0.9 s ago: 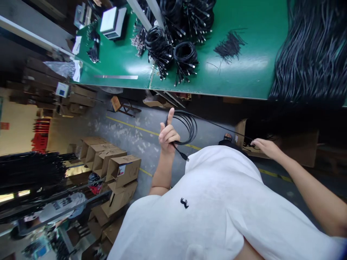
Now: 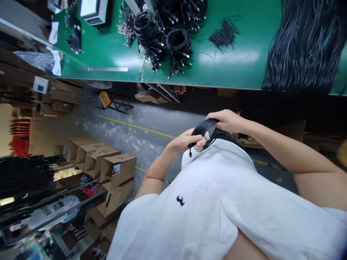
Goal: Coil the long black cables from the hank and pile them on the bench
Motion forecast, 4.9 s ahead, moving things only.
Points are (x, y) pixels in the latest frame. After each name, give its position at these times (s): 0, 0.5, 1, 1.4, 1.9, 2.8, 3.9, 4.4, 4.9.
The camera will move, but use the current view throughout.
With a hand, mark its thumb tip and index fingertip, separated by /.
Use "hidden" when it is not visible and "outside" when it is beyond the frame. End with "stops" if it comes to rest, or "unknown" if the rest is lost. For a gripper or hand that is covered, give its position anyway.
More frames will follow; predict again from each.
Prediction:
long black cable: (205, 132) (198, 130) (192, 132) (196, 141) (191, 130) (196, 134) (217, 72) (205, 60) (204, 73)
black twist tie: hidden hidden hidden hidden hidden hidden hidden (238, 38) (224, 75)
left hand: (202, 135)/(207, 138) (188, 121)/(185, 132) (189, 125)/(192, 135) (190, 126)/(195, 137) (186, 121)/(188, 131) (187, 127)/(189, 140) (212, 66)/(214, 81) (201, 58)/(204, 71) unknown
right hand: (212, 124)/(207, 125) (214, 125)/(204, 120) (191, 128)/(191, 126) (190, 129)/(187, 131) (194, 115)/(200, 122) (196, 124)/(197, 124) (215, 75)/(205, 79) (239, 36)/(245, 37) (227, 68)/(225, 72)

